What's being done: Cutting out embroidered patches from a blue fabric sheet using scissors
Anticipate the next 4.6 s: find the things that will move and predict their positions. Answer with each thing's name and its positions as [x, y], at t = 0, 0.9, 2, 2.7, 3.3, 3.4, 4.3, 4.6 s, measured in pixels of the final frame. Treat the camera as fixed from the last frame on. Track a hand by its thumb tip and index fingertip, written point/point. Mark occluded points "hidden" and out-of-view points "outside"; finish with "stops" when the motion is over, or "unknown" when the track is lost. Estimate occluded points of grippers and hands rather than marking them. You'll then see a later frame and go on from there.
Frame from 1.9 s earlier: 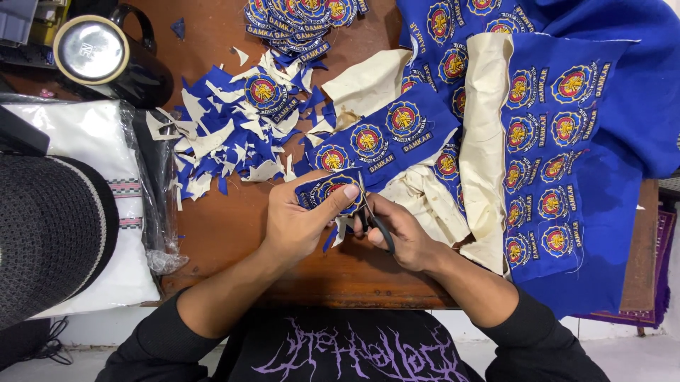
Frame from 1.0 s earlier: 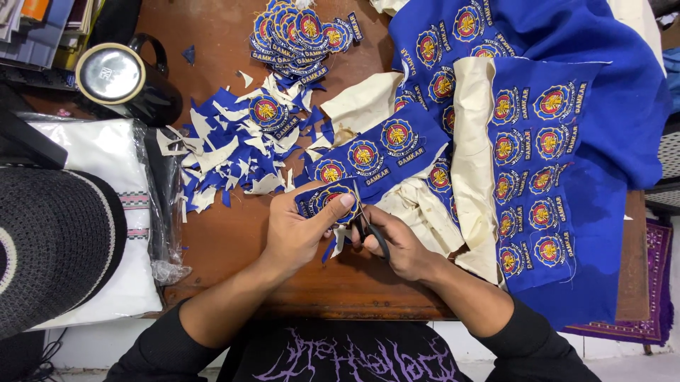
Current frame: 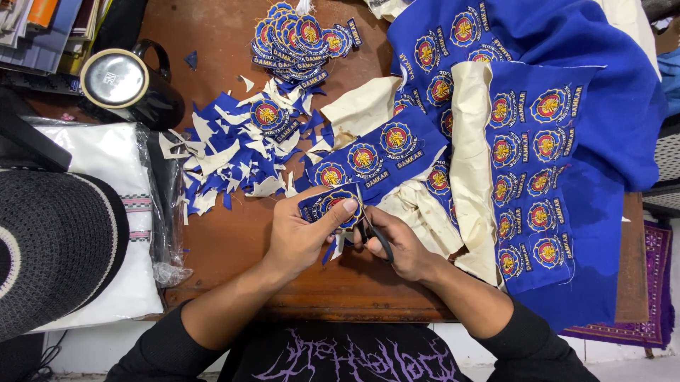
left hand: [351, 204]/[351, 210] [340, 207]/[348, 199] [349, 205]/[348, 199] [349, 204]/[349, 198] [345, 197]/[334, 198] stops

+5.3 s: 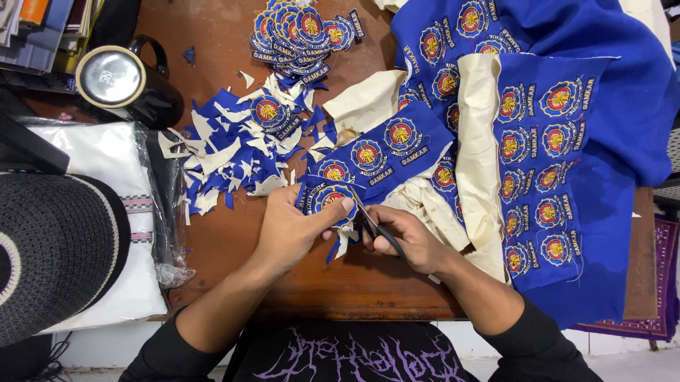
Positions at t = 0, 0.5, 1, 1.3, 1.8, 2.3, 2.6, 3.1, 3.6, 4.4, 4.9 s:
left hand: [353, 203]/[343, 208] [353, 207]/[343, 212] [355, 204]/[345, 210] [351, 206]/[341, 210] [350, 200]/[344, 202] [351, 210]/[345, 216] [355, 212]/[348, 219] [354, 213]/[347, 222] [345, 205]/[333, 214] [356, 214]/[346, 222] [357, 217]/[347, 224]
right hand: [373, 240]/[371, 243] [375, 242]/[374, 242] [374, 242]/[373, 245] [374, 242]/[374, 244] [377, 236]/[374, 243] [375, 241]/[374, 243] [378, 244]/[369, 243] [379, 245]/[372, 244] [380, 245]/[373, 247] [377, 248]/[373, 239] [382, 250]/[372, 243]

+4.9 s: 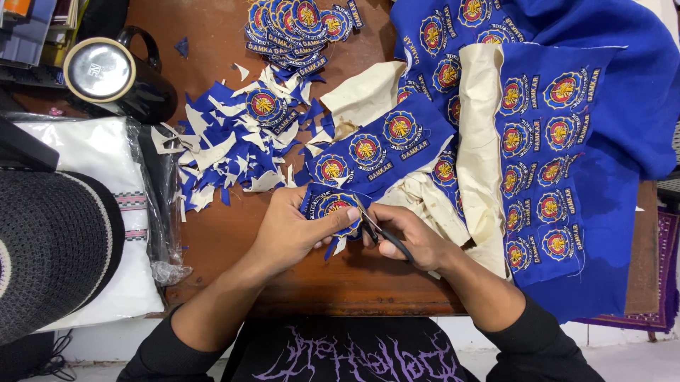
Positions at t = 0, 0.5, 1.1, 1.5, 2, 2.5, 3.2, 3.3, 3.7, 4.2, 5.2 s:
right hand: [381, 248]/[371, 240] [380, 244]/[371, 240] [382, 252]/[375, 251] [380, 251]/[370, 247] [378, 248]/[363, 244] [377, 247]/[362, 242] [377, 247]/[359, 241] [377, 248]/[357, 240] [376, 247]/[358, 239] [375, 245]/[359, 239] [371, 243]/[363, 241]

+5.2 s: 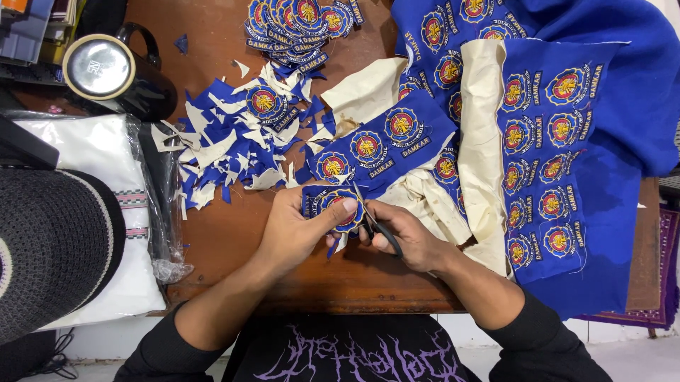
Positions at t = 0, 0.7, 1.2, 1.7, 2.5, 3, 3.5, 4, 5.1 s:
left hand: [353, 205]/[349, 211] [348, 202]/[348, 204] [349, 202]/[349, 202] [349, 204]/[349, 204] [342, 202]/[338, 204] [347, 204]/[341, 210] [351, 206]/[346, 209] [350, 206]/[345, 208] [342, 204]/[333, 209]

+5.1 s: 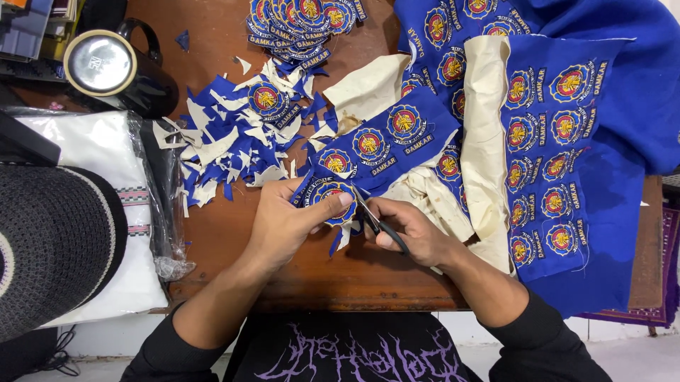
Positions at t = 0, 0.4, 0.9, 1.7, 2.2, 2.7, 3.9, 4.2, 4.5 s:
left hand: [345, 201]/[335, 207] [350, 204]/[340, 213] [349, 203]/[339, 212] [355, 201]/[344, 214] [359, 206]/[349, 218] [357, 204]/[346, 217] stops
right hand: [375, 237]/[375, 234] [376, 241]/[374, 233] [375, 239]/[372, 236] [380, 238]/[368, 236] [383, 243]/[368, 238] [380, 242]/[367, 236] [380, 247]/[364, 242] stops

